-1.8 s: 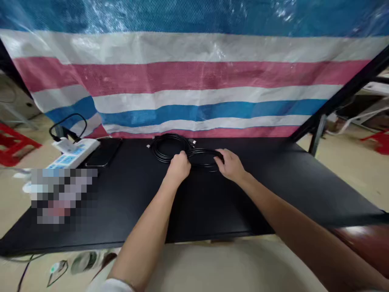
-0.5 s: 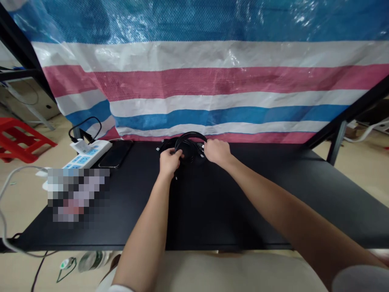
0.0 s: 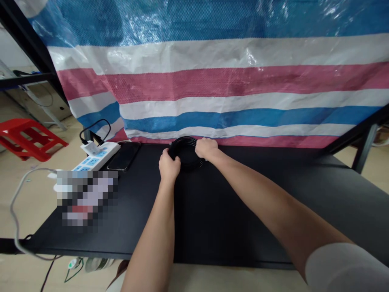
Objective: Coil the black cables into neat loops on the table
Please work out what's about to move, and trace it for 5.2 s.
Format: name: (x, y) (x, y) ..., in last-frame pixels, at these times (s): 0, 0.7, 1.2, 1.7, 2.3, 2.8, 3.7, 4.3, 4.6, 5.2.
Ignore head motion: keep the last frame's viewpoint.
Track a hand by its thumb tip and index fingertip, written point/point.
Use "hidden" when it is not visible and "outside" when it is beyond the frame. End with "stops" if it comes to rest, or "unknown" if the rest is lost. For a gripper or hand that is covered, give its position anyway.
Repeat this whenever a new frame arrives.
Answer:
black cable: (185, 151) (184, 150) (187, 153) (188, 152) (186, 151) (187, 152) (244, 155) (248, 155) stops
bundle of coiled black cables: (185, 157) (185, 157) (185, 157) (189, 155) (186, 154) (188, 154) (252, 159) (256, 159) stops
left hand: (175, 158)/(169, 149) (195, 162)/(198, 159) (168, 154)/(171, 148) (168, 160)/(167, 154) (175, 158)/(175, 152) (159, 158)/(158, 152) (168, 158)/(167, 156) (169, 157)/(169, 155) (173, 158)/(174, 156) (177, 158)/(177, 156)
right hand: (199, 149)/(196, 148) (194, 142)/(194, 144) (190, 157)/(186, 147) (185, 169)/(185, 158) (186, 157)/(187, 144) (181, 170)/(182, 159) (252, 175)/(245, 166) (280, 159)/(279, 156) (276, 159)/(274, 156) (266, 156)/(265, 157)

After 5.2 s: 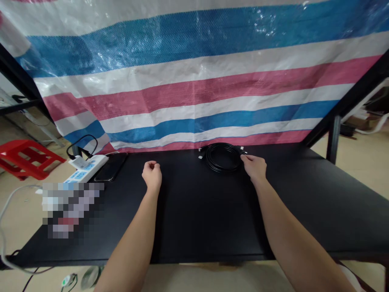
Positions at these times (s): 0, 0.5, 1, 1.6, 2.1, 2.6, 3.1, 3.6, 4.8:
black cable: (224, 157) (224, 153) (224, 152) (217, 153) (180, 163) (187, 169) (187, 168) (193, 160) (205, 155)
left hand: (156, 165)/(156, 164) (157, 165)/(156, 163) (170, 162)/(167, 158) (177, 156)/(176, 168) (128, 157)/(135, 169) (126, 161)/(135, 167) (124, 163)/(131, 167) (112, 168)/(121, 173) (161, 153)/(161, 168)
right hand: (240, 155)/(239, 157) (237, 154)/(240, 155) (240, 150)/(244, 149) (253, 147)/(248, 150) (237, 158)/(233, 153) (250, 152)/(252, 151) (251, 155)/(257, 155) (231, 155)/(256, 146) (225, 152)/(225, 158)

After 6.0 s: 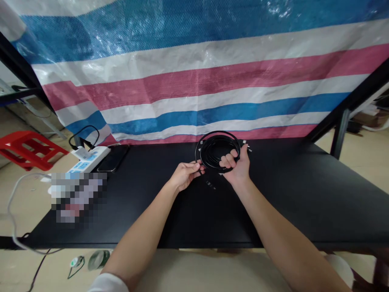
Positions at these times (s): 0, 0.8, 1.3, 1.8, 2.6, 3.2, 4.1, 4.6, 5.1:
black cable: (217, 151) (202, 160) (200, 167) (199, 170) (200, 174) (189, 175) (180, 170) (172, 159) (173, 157)
left hand: (203, 164)/(201, 168) (182, 150)/(190, 158) (190, 158)/(184, 156) (188, 164)/(190, 158) (187, 168)/(190, 161) (178, 163)/(181, 162) (165, 163)/(168, 162) (182, 174)/(181, 164) (181, 169)/(185, 166)
right hand: (243, 138)/(236, 158) (217, 145)/(211, 156) (208, 154)/(211, 161) (206, 164)/(208, 158) (207, 161)/(207, 160) (204, 171)/(201, 169) (188, 160)/(186, 159) (180, 150)/(181, 150) unknown

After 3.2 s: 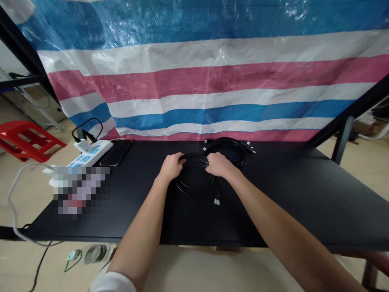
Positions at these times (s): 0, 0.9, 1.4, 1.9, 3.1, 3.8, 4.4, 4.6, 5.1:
black cable: (194, 173) (185, 167) (176, 155) (178, 154) (178, 150) (181, 149) stops
black cable: hidden hidden hidden hidden hidden (229, 151) (229, 148) (228, 148) (221, 148)
left hand: (183, 160)/(186, 159) (170, 159)/(172, 158) (187, 172)/(186, 162) (186, 167)/(190, 164) (186, 162)/(172, 152) (179, 155)/(171, 147) (208, 166)/(204, 154) (206, 164)/(208, 158) (182, 144)/(181, 158)
right hand: (209, 170)/(206, 168) (193, 157)/(191, 157) (185, 148)/(185, 148) unknown

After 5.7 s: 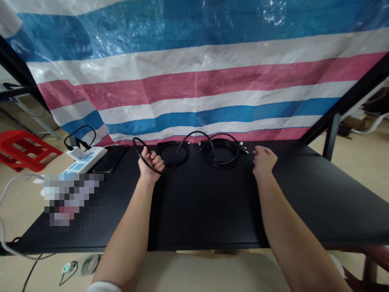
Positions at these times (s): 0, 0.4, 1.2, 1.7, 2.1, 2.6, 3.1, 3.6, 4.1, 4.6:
black cable: (191, 140) (191, 151) (194, 157) (195, 155) (196, 150) (203, 136) (208, 132) (207, 146) (193, 156) (202, 149)
left hand: (145, 147)/(149, 160) (141, 148)/(147, 161) (133, 149)/(142, 162) (129, 149)/(140, 160) (123, 150)/(136, 159) (145, 141)/(151, 159) (152, 142)/(156, 162) (153, 146)/(158, 166) (171, 150)/(173, 168) unknown
right hand: (255, 147)/(255, 147) (236, 152)/(236, 146) (257, 143)/(260, 143) (252, 149)/(260, 149) (228, 150)/(248, 142) (262, 136)/(252, 150) (225, 158)/(245, 145) (226, 143)/(228, 153) (224, 148)/(213, 163) (213, 147)/(216, 160)

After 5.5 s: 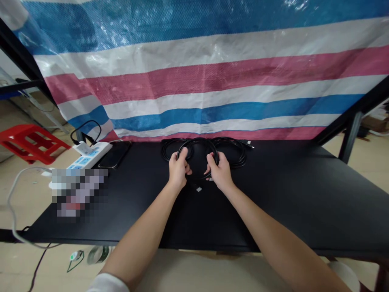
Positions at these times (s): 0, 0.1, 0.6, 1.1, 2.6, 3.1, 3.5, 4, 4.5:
black cable: (198, 157) (198, 158) (200, 161) (200, 165) (172, 145) (174, 146) (172, 149) stops
left hand: (185, 147)/(182, 154) (189, 150)/(182, 151) (188, 156)/(189, 158) (183, 160)/(187, 152) (162, 149)/(159, 141) (165, 154)/(159, 145) (176, 157)/(177, 155) (176, 157)/(176, 159) (181, 160)/(181, 157)
right hand: (205, 154)/(209, 155) (205, 154)/(209, 152) (210, 159)/(210, 151) (210, 161)/(209, 167) (185, 144)/(185, 147) (183, 145)/(184, 145) unknown

